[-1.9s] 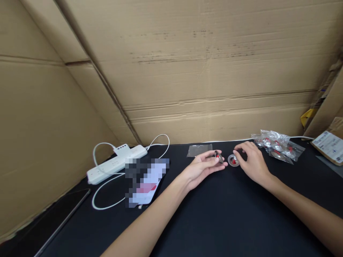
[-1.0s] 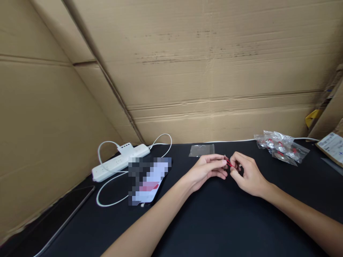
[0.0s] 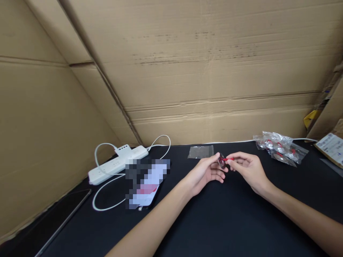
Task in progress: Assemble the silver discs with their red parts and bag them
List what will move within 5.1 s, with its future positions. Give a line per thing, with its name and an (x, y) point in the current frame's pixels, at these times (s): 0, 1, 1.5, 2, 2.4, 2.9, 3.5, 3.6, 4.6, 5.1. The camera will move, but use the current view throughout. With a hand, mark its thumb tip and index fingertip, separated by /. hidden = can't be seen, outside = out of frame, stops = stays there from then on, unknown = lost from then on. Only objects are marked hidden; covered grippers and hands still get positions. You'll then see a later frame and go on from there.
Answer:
silver disc with red stem: (221, 161) (223, 165) (224, 162) (224, 162) (226, 166) (226, 161) (225, 163) (224, 164) (220, 164) (215, 167)
left hand: (219, 153)/(227, 164) (223, 156)/(228, 167) (227, 164)/(227, 168) (229, 165)/(229, 162) (231, 170)/(229, 160) (227, 160)/(227, 154) (228, 168)/(225, 165) (226, 167)/(224, 164) (225, 163)/(224, 169) (212, 163)/(211, 168)
right hand: (227, 161)/(227, 159) (225, 165)/(225, 163) (225, 167)/(225, 164) (225, 166)/(225, 164) (225, 168)/(226, 165) (228, 163)/(227, 161) (226, 167)/(225, 165) (226, 166)/(225, 163) (223, 172)/(220, 158) (235, 163)/(229, 162)

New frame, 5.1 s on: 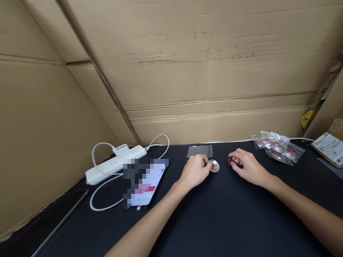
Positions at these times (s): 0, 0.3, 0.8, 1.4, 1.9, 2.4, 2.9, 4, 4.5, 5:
second silver disc with red stem: (232, 161) (233, 161) (227, 159) (222, 163) (222, 162) (222, 163) (224, 165) (222, 164) (222, 165) (225, 161)
left hand: (211, 162)/(210, 167) (210, 159)/(210, 163) (224, 165)/(225, 154) (230, 170)/(227, 157) (230, 169)/(226, 155) (231, 171)/(228, 156) (233, 175)/(229, 158) (231, 173)/(228, 153) (232, 174)/(229, 155) (229, 167)/(224, 152)
right hand: (233, 162)/(228, 161) (235, 161)/(231, 164) (228, 161)/(229, 163) (231, 156)/(232, 158) (230, 157)/(230, 157) (226, 165)/(225, 162) (226, 166)/(225, 164) (225, 164)/(224, 162) (224, 166)/(224, 165) (226, 162)/(226, 161)

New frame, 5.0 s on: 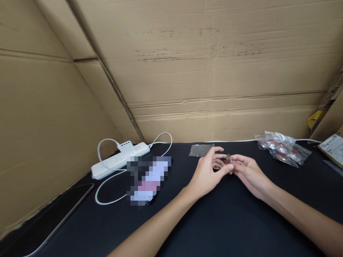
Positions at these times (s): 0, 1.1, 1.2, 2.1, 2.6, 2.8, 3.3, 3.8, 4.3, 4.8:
silver disc with red stem: hidden hidden hidden (214, 164) (217, 161) (220, 162) (223, 162) (225, 161) stops
second silver disc with red stem: (228, 161) (229, 162) (230, 160) (237, 159) (236, 156) (234, 153) (225, 159) stops
left hand: (232, 167)/(227, 152) (227, 160)/(224, 162) (227, 158)/(223, 161) (218, 164)/(215, 161) (219, 160)/(221, 160) (225, 162)/(224, 159) (220, 160)/(225, 158) (223, 155)/(224, 155) (221, 154)/(223, 155) (224, 156)/(229, 157)
right hand: (229, 162)/(228, 161) (226, 166)/(226, 156) (226, 166)/(226, 157) (235, 157)/(235, 157) (233, 154)/(232, 154) (234, 156)/(229, 150) (229, 167)/(218, 154) (228, 165)/(221, 153) (228, 166)/(224, 154) (228, 164)/(225, 156)

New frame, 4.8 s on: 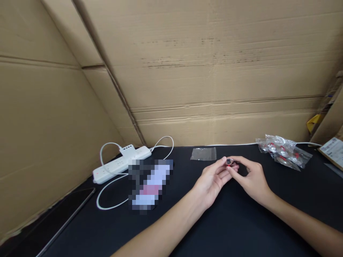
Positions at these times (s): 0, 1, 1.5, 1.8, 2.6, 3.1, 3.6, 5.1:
silver disc with red stem: (229, 163) (231, 159) (227, 164) (226, 166) (226, 167) (224, 170) (224, 168) (227, 170)
second silver disc with red stem: (229, 161) (231, 159) (227, 164) (226, 166) (226, 167) (224, 170) (224, 168) (227, 170)
small clear zip bag: (204, 153) (209, 162) (211, 164) (211, 166) (215, 172) (215, 174) (219, 179) (226, 164)
left hand: (225, 159)/(231, 160) (211, 166)/(209, 151) (211, 171)/(213, 152) (214, 177)/(211, 161) (217, 173)/(218, 164) (219, 171)/(223, 163) (226, 172)/(227, 163) (226, 161)/(221, 155)
right hand: (230, 167)/(227, 159) (232, 161)/(231, 157) (227, 167)/(227, 164) (226, 169)/(225, 165) (226, 170)/(225, 166) (225, 174)/(223, 170) (226, 172)/(227, 171) (232, 162)/(233, 164)

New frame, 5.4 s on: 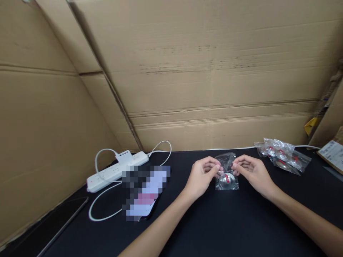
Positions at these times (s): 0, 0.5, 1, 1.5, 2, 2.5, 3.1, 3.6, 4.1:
silver disc with red stem: (227, 180) (230, 180) (231, 189) (231, 189) (230, 188) (229, 189) (229, 185) (215, 168) hidden
second silver disc with red stem: (227, 180) (230, 180) (231, 189) (231, 189) (230, 188) (229, 189) (229, 185) (215, 168) hidden
small clear zip bag: (227, 172) (232, 175) (233, 183) (231, 185) (233, 183) (232, 185) (229, 181) (215, 164) (199, 158)
left hand: (224, 165)/(222, 166) (223, 164)/(223, 162) (225, 168)/(225, 164) (222, 168)/(224, 169) (223, 170)/(226, 166) (227, 172)/(225, 179) (225, 173)/(223, 175) (212, 163)/(209, 153) (212, 168)/(204, 156)
right hand: (233, 165)/(235, 166) (235, 163)/(233, 161) (233, 168)/(229, 162) (234, 168)/(229, 167) (230, 169)/(229, 165) (229, 172)/(230, 173) (234, 168)/(233, 168) (237, 162)/(236, 160) (236, 162)/(236, 163)

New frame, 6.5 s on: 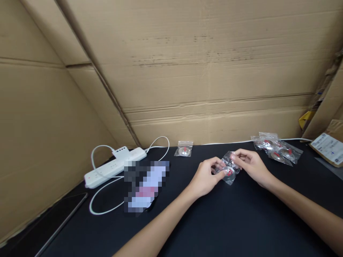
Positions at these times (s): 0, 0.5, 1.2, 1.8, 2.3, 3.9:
small clear zip bag: (184, 149) (184, 149) (193, 151) hidden hidden hidden
bagged silver disc with red part: (228, 168) (228, 162) (228, 167) (221, 170) hidden hidden
bunch of bagged silver discs: (277, 148) (277, 148) (277, 148) (277, 148) (277, 148) (232, 144)
left hand: (229, 172)/(227, 169) (226, 165)/(224, 162) (193, 156)/(196, 151) (272, 135)/(273, 138) (279, 142)/(268, 138) (229, 149)/(222, 138)
right hand: (232, 158)/(232, 160) (234, 155)/(232, 156) (230, 162)/(229, 164) (227, 167)/(229, 170) unknown

